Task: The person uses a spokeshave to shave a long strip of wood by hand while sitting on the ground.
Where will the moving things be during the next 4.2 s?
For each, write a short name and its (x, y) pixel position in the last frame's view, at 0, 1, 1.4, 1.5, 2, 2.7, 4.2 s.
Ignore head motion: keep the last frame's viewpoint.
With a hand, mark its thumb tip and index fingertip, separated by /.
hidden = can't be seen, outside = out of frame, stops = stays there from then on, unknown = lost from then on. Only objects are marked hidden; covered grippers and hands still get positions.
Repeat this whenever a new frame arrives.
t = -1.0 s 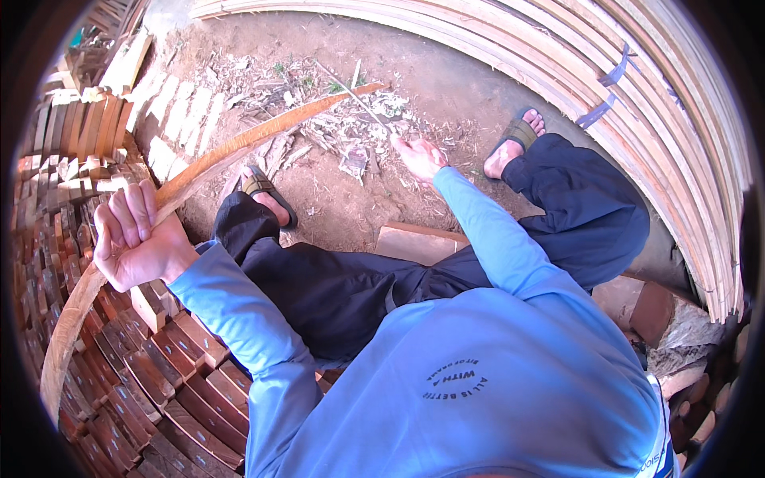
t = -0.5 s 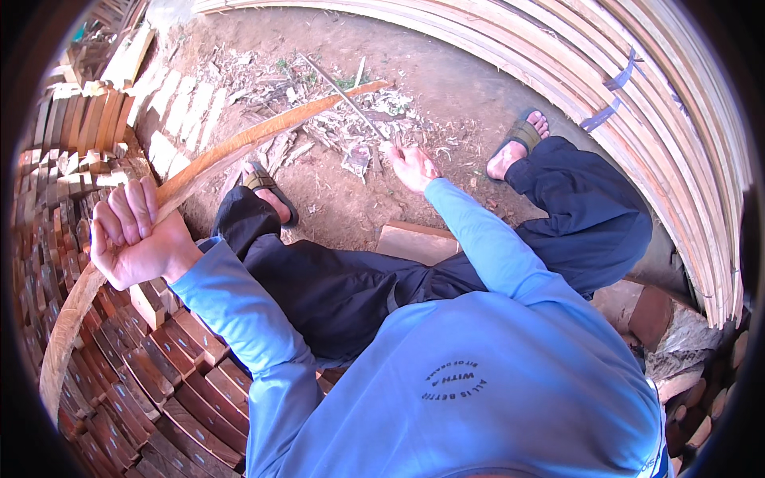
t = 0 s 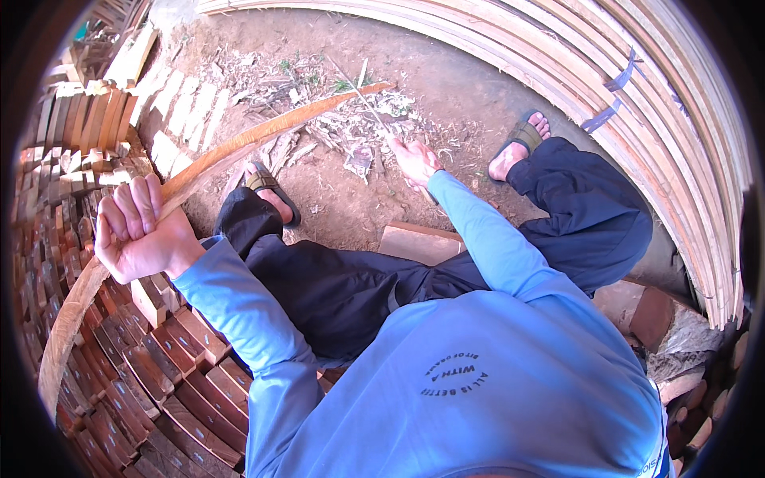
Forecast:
long-bladed knife: (365, 102) (334, 101) (355, 102) (340, 106) (352, 100) (350, 106) (398, 105)
right hand: (388, 140)/(397, 166) (368, 144)/(386, 169) (386, 143)/(401, 173) (384, 146)/(402, 175) (379, 140)/(394, 164) (390, 143)/(403, 163) (408, 133)/(422, 148)

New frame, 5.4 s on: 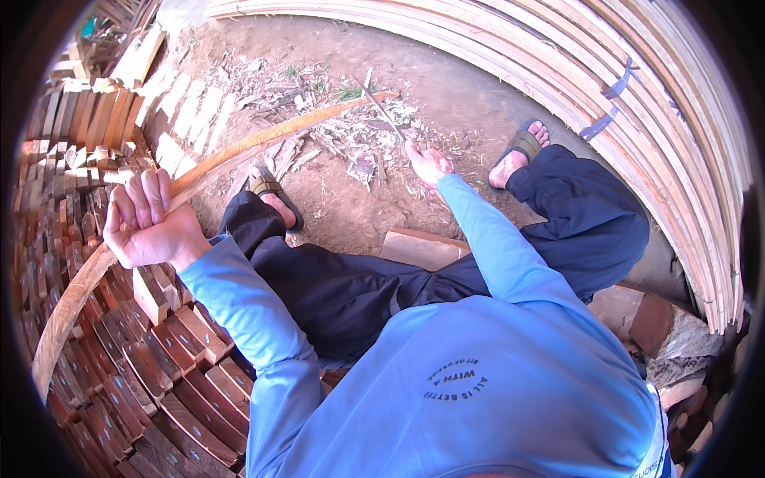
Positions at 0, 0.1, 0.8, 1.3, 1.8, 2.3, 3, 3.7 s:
long-bladed knife: (381, 111) (374, 107) (370, 110) (396, 113) (389, 110) (407, 119) (410, 118) (407, 112)
right hand: (410, 144)/(422, 165) (410, 149)/(420, 170) (409, 153)/(420, 170) (409, 137)/(416, 168) (420, 141)/(436, 156) (428, 137)/(435, 160) (428, 134)/(441, 149) (428, 132)/(444, 141)

